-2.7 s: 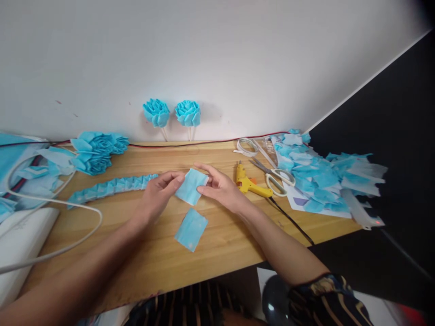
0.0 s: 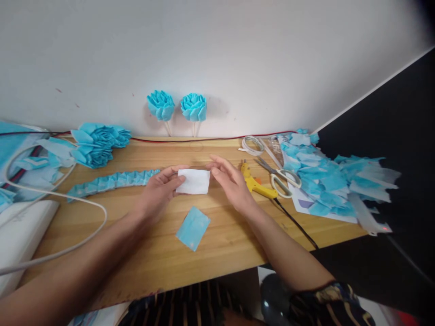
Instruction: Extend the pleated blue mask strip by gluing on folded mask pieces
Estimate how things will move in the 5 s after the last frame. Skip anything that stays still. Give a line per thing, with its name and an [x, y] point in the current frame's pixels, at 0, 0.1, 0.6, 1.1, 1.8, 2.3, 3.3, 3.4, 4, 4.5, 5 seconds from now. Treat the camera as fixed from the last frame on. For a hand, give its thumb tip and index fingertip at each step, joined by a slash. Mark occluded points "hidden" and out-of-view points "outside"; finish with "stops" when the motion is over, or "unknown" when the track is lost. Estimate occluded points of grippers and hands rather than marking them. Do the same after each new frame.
blue and white mask piece: [194, 182] [194, 183] [194, 182] [191, 175] [194, 172] [193, 176] [196, 182] [194, 179] [191, 175] stops
left hand: [188, 175]/[188, 169] [190, 178]/[190, 169] [192, 178]/[188, 176] [189, 175]/[185, 172] [196, 183]/[190, 168] [193, 182]/[190, 169] [197, 186]/[195, 191] [194, 181]/[193, 187] [194, 177]/[190, 186] [194, 180]/[191, 186] [196, 182]/[192, 190]
right hand: [212, 169]/[209, 157] [207, 175]/[204, 160] [213, 176]/[209, 157] [203, 182]/[203, 182] [205, 178]/[207, 180] [197, 190]/[205, 152] [203, 182]/[200, 160] [208, 178]/[205, 157] [200, 187]/[193, 189] [199, 186]/[196, 187] [200, 182]/[203, 181]

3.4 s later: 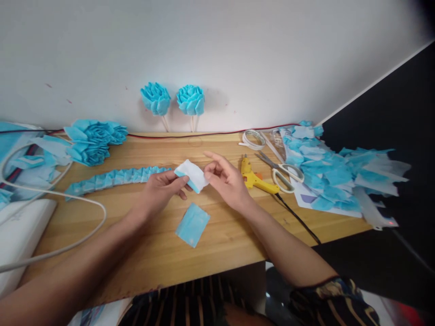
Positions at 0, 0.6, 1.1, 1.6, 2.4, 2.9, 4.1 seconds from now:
left hand: [192, 178]/[191, 184] [191, 174]/[188, 183] [192, 177]/[189, 182] [193, 179]/[190, 187] [195, 187]/[191, 190] [196, 181]/[191, 189] [193, 184]/[191, 191]
right hand: [206, 174]/[203, 152] [198, 184]/[191, 186] [197, 183]/[194, 184] [199, 179]/[201, 178] [199, 185]/[196, 162] [199, 180]/[199, 156] [262, 187]/[255, 168]

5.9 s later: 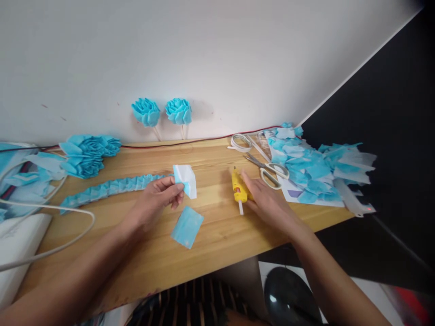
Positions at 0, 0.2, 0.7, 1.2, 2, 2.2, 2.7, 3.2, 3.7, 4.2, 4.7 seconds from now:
blue and white mask piece: [185, 179] [191, 186] [193, 189] [189, 180] [183, 179] [189, 186] [194, 192] stops
left hand: [185, 184]/[182, 193] [190, 192]/[183, 202] [191, 195]/[183, 202] [188, 188]/[180, 197] [184, 183]/[181, 188] [192, 190]/[185, 195] [193, 190]/[194, 195] [188, 186]/[188, 198] stops
right hand: [246, 196]/[240, 172] [245, 190]/[235, 174] [189, 181]/[189, 179] [192, 191]/[185, 165] [192, 190]/[187, 164] [194, 185]/[188, 163] [192, 182]/[191, 180] [197, 184]/[193, 186] [196, 176]/[187, 175] [194, 183]/[194, 184] [193, 182]/[193, 184]

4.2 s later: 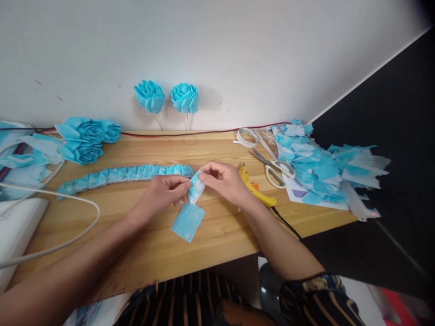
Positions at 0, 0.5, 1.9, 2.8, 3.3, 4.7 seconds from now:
blue and white mask piece: [196, 187] [195, 187] [190, 178] [197, 177] [195, 178] [192, 184]
left hand: [194, 184]/[191, 196] [193, 182]/[191, 194] [185, 173]/[186, 182] [191, 174]/[192, 182] [194, 180]/[188, 189] [191, 175]/[186, 189]
right hand: [198, 176]/[198, 178] [197, 176]/[197, 177] [201, 171]/[196, 155] [199, 175]/[193, 159] [197, 178]/[189, 165] [194, 186]/[187, 159]

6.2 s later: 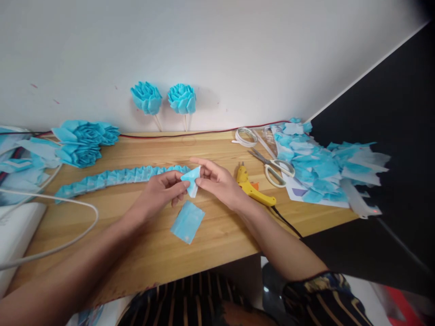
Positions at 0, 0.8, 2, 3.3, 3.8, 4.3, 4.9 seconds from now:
yellow hot glue gun: [248, 187] [248, 187] [257, 173] [247, 177] [235, 181] [234, 180] [248, 186]
left hand: [193, 182]/[186, 188] [192, 178]/[187, 186] [183, 174]/[179, 184] [185, 175]/[177, 187] [186, 176]/[182, 192] [187, 177]/[184, 192] [185, 174]/[180, 182]
right hand: [195, 180]/[188, 161] [192, 183]/[185, 165] [257, 181]/[246, 181] [249, 181]/[240, 203] [235, 184]/[233, 206] [234, 184]/[234, 207] [239, 198]/[237, 166]

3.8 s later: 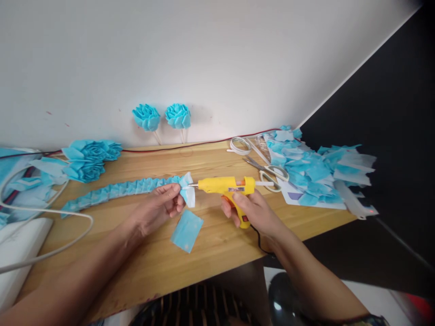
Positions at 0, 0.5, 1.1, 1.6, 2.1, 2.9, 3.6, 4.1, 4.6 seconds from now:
yellow hot glue gun: [228, 187] [227, 187] [240, 192] [247, 193] stops
left hand: [183, 186]/[180, 201] [184, 186]/[182, 200] [182, 183]/[178, 191] [186, 189]/[182, 201] [188, 192]/[184, 205] [182, 184]/[177, 198] [183, 185]/[180, 200] [186, 186]/[182, 201] [188, 188]/[185, 201]
right hand: [228, 190]/[228, 212] [227, 191]/[229, 213] [234, 204]/[230, 174] [235, 189]/[224, 166] [195, 182]/[183, 171] [191, 199]/[185, 203] [192, 193]/[194, 185] [195, 192]/[195, 164] [195, 192]/[195, 163]

